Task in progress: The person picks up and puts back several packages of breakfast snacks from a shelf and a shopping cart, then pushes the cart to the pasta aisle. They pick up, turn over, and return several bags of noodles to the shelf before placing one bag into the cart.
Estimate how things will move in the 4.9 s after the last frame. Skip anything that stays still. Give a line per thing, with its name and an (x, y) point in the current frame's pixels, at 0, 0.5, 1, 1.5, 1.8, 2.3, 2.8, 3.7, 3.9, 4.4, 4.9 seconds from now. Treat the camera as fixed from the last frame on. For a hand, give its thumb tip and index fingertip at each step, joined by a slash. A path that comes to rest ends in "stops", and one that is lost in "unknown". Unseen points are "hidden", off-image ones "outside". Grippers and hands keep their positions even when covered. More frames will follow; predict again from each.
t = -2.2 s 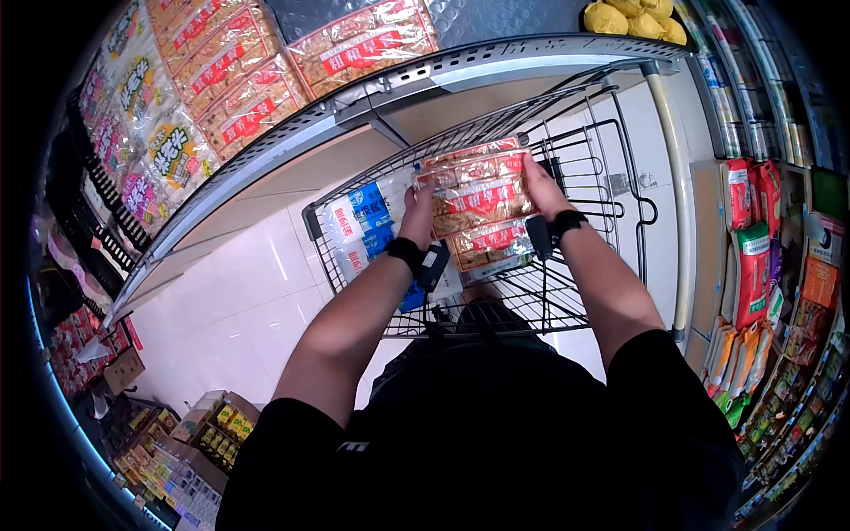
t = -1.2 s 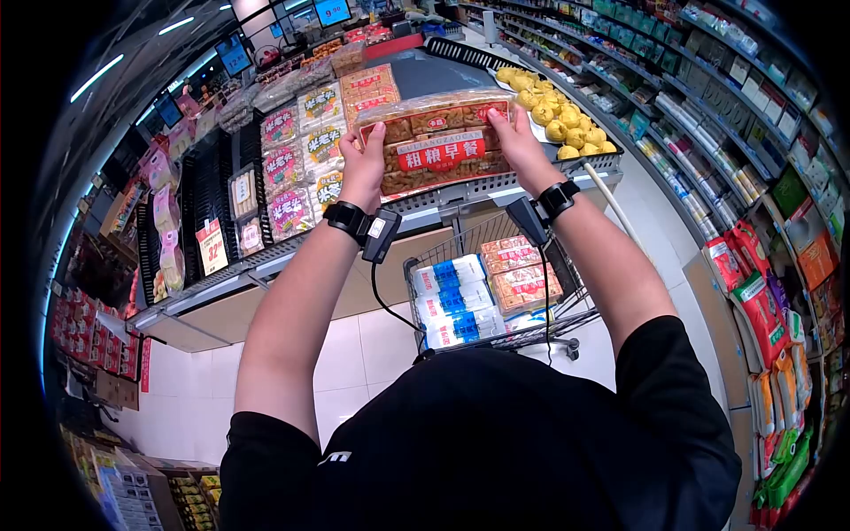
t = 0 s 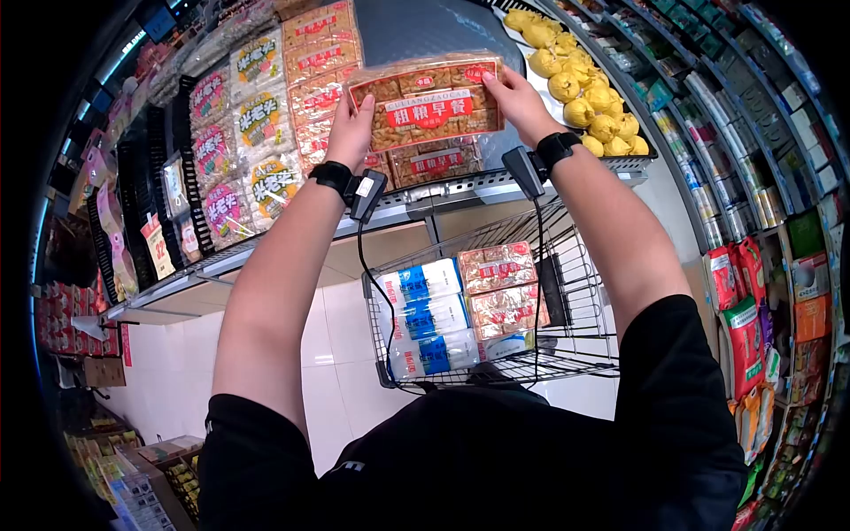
red-labelled coarse grain snack pack: (428, 106) (424, 114) (415, 123) stops
red-labelled coarse grain snack pack: (497, 268) (497, 268) (497, 268) (497, 268) (497, 253) (482, 247) (425, 290) (295, 211) (340, 121) (410, 45) (410, 69)
left hand: (369, 93)/(367, 86) (391, 106)/(381, 104) (408, 120)/(390, 116) (463, 257)/(449, 261) (470, 246)/(460, 250) (454, 241)/(442, 250) (363, 262)/(380, 264) (197, 165)/(241, 141) (278, 107)/(278, 101) (377, 53)/(366, 51) (382, 80)/(363, 75)
right hand: (485, 71)/(482, 67) (461, 95)/(464, 90) (479, 105)/(484, 98) (535, 242)/(534, 249) (528, 235)/(530, 245) (515, 227)/(518, 236) (478, 252)/(482, 249) (432, 73)/(439, 83) (447, 28)/(444, 41) (454, 25)/(457, 25) (441, 65)/(445, 55)

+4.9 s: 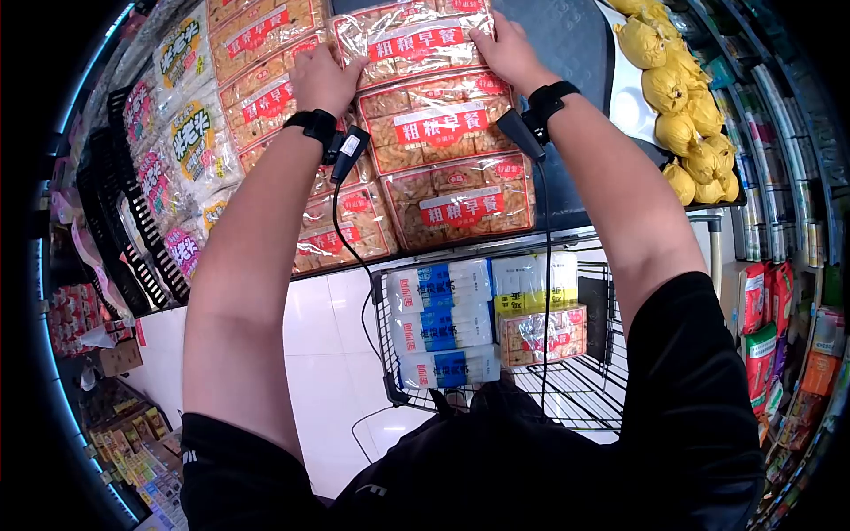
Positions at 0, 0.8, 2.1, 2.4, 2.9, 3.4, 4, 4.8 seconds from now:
orange nutritious breakfast snack pack: (542, 336) (542, 336) (455, 471) outside (311, 452) outside outside outside
left hand: (364, 59)/(332, 51) (502, 308)/(494, 303) (399, 473)/(327, 392) outside (232, 372)/(148, 268) outside outside (338, 318)/(352, 320)
right hand: (476, 30)/(483, 11) (614, 301)/(601, 295) (545, 445)/(575, 379) outside (538, 418)/(632, 238) outside outside (668, 321)/(650, 308)

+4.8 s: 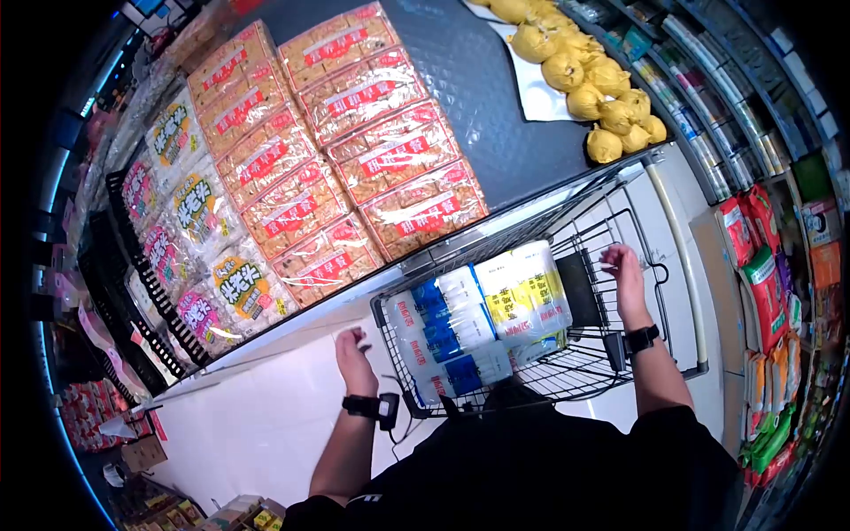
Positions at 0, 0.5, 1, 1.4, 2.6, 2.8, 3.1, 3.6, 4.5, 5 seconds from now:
wire shopping cart: (518, 312) (518, 312) (518, 312) (518, 312) (535, 309) (536, 319) (553, 356) (604, 392) (649, 371) (685, 345)
left hand: (347, 330)/(359, 330) (392, 445)/(404, 446) (499, 470)/(499, 462) (668, 425)/(662, 413) (699, 342)/(679, 344) (697, 376)/(683, 382) (702, 437)/(694, 440) (709, 485)/(702, 488) (718, 480)/(713, 481) (745, 458)/(739, 462)
right hand: (629, 248)/(610, 246) (697, 407)/(680, 400) (751, 442)/(745, 431) (785, 424)/(786, 414) (707, 279)/(688, 279) (707, 282)/(697, 277) (733, 336)/(731, 314) (750, 387)/(751, 383) (763, 396)/(762, 392) (782, 379)/(782, 376)

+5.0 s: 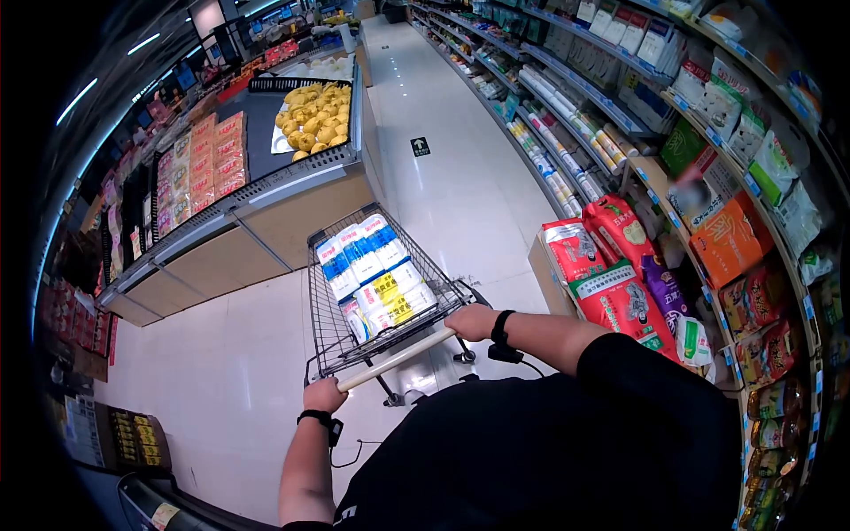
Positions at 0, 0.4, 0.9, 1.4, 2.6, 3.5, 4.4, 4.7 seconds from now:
wire shopping cart: (379, 289) (423, 277) (464, 249) (494, 210) (488, 143) (519, 130) (544, 140) (542, 131)
left hand: (344, 388)/(336, 387) (384, 375)/(375, 373) (427, 329)/(418, 328) (464, 265)/(454, 265) (468, 157)/(461, 159) (520, 143)/(512, 146) (559, 146)/(547, 150) (529, 120)/(528, 124)
right hand: (458, 331)/(456, 325) (513, 315)/(508, 313) (552, 283)/(548, 282) (572, 232)/(568, 230) (549, 148)/(545, 147) (582, 135)/(579, 132) (609, 141)/(606, 138) (600, 120)/(604, 117)

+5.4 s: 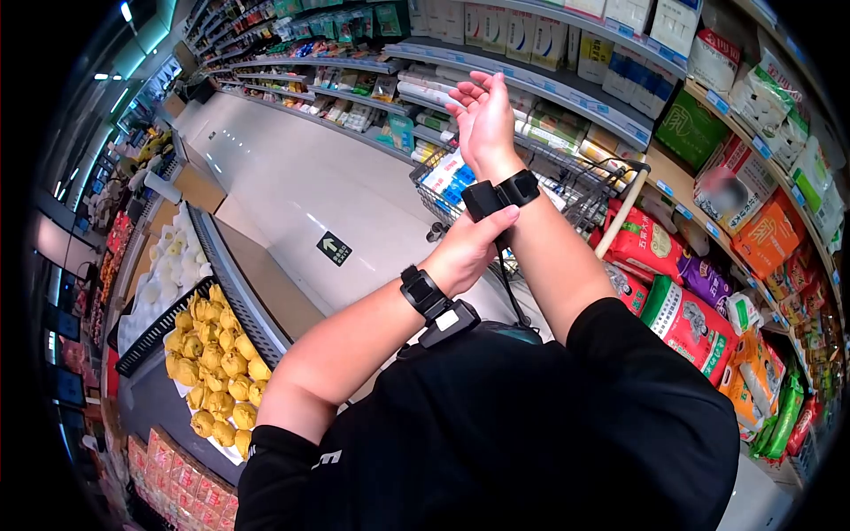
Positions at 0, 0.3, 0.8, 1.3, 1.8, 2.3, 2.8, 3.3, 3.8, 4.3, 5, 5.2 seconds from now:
left hand: (513, 204)/(520, 194) (474, 151)/(487, 149) (495, 99)/(500, 98) (489, 65)/(516, 88) (471, 72)/(473, 90) (453, 60)/(451, 81) (491, 82)/(482, 101) (499, 81)/(507, 88) (482, 99)/(492, 114) (498, 177)/(495, 189) (506, 201)/(504, 210) (507, 210)/(502, 214)
right hand: (501, 73)/(472, 72) (414, 77)/(421, 61) (491, 44)/(481, 47) (540, 40)/(526, 39) (455, 22)/(430, 25) (436, 29)/(405, 35) (468, 43)/(431, 45) (553, 114)/(547, 114) (551, 161)/(544, 170) (535, 197)/(525, 212) (527, 203)/(516, 211) (529, 207)/(518, 215)

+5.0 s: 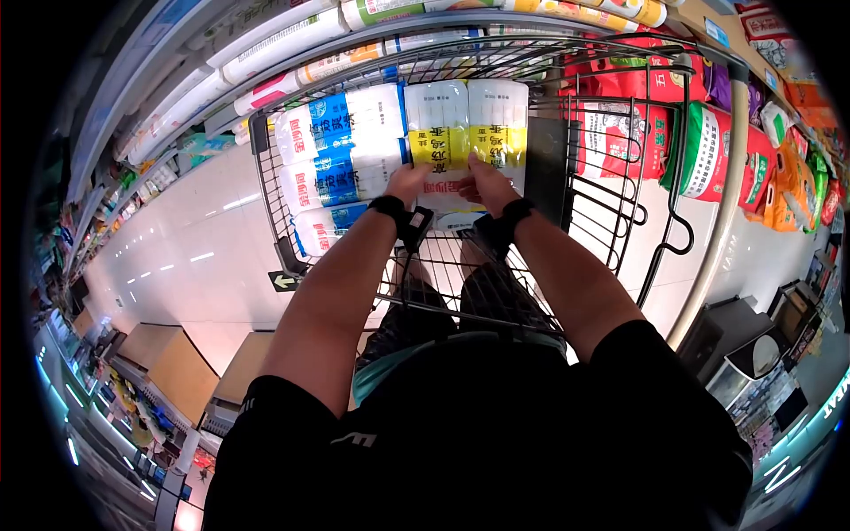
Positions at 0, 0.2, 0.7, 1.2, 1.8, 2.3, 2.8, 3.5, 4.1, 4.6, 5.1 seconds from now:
yellow and white noodle bag: (466, 142) (455, 139) (450, 143) outside hidden hidden hidden hidden hidden hidden hidden
left hand: (427, 158)/(433, 163) (439, 165)/(433, 165) (441, 162)/(429, 159) (349, 266)/(359, 254) unknown
right hand: (471, 150)/(460, 165) (477, 150)/(464, 164) (484, 155)/(466, 169) (406, 286)/(389, 231) unknown

